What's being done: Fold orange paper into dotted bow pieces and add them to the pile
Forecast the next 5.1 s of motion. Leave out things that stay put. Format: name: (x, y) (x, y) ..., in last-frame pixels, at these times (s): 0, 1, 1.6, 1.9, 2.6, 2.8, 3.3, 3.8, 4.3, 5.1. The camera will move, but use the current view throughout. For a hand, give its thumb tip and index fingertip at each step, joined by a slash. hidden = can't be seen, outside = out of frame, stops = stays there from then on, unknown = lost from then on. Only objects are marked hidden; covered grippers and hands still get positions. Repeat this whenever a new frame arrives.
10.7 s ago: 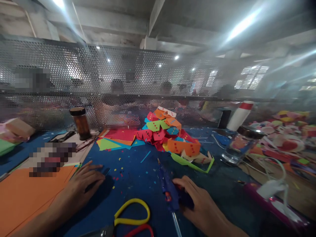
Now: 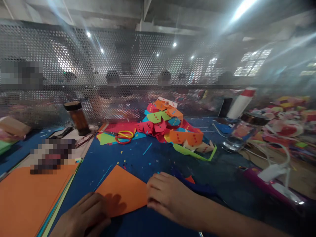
left hand: (108, 217)/(105, 222) (109, 215)/(102, 223) (111, 213)/(101, 226) (110, 211)/(101, 225) (110, 210)/(99, 223) (110, 210)/(98, 223) (110, 211)/(101, 223) (109, 210)/(101, 221) (105, 213)/(98, 224) (100, 212)/(91, 224)
right hand: (149, 206)/(150, 202) (147, 207)/(151, 205) (143, 206)/(148, 205) (143, 205)/(147, 206) (141, 202)/(146, 205) (142, 202)/(147, 204) (142, 202)/(146, 205) (143, 200)/(147, 203) stops

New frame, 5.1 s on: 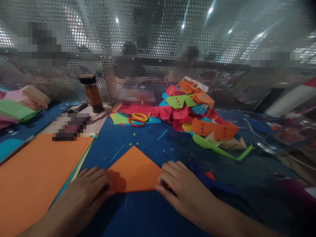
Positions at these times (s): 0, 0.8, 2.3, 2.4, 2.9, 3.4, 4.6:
left hand: (113, 187)/(105, 194) (113, 185)/(106, 191) (93, 186)/(88, 194) (93, 186)/(88, 194) (90, 188)/(83, 195) (90, 187)/(81, 192) (128, 184)/(125, 191)

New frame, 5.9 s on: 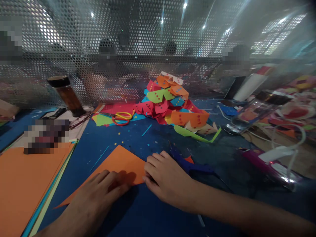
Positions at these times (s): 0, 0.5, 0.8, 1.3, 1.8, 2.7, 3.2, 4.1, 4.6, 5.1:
left hand: (111, 191)/(131, 187) (110, 191)/(134, 186) (111, 192)/(134, 184) (118, 197)/(136, 191) (128, 202)/(136, 192) (132, 206)/(139, 189) (131, 205)/(141, 186) (132, 205)/(141, 186) (129, 196)/(138, 186) (123, 181)/(124, 186)
right hand: (145, 175)/(150, 179) (146, 175)/(150, 177) (148, 175)/(150, 177) (145, 178)/(150, 179) (148, 177)/(151, 178) (152, 175)/(154, 176) (158, 174)/(157, 175) (164, 174)/(157, 176) (145, 179)/(146, 179) (144, 179)/(147, 180)

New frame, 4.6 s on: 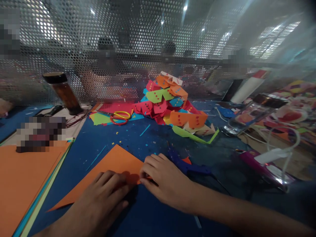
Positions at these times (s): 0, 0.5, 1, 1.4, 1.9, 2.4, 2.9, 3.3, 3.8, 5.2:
orange paper triangle: (119, 167) (121, 166) (120, 165) (119, 167) (119, 167) (117, 170) (117, 169) (117, 169) (116, 170) (114, 171)
left hand: (125, 196)/(135, 186) (120, 181)/(120, 187) (118, 180)/(119, 186) (112, 185)/(115, 189) (111, 183)/(110, 189) (104, 185)/(101, 190) (104, 185)/(100, 192) (97, 187)/(98, 193) (89, 189)/(88, 195) (67, 194)/(68, 194)
right hand: (142, 179)/(143, 179) (141, 180)/(144, 181) (135, 178)/(140, 179) (130, 179)/(134, 180) (132, 179)/(135, 180) (132, 180)/(135, 181) (132, 179)/(135, 181) stops

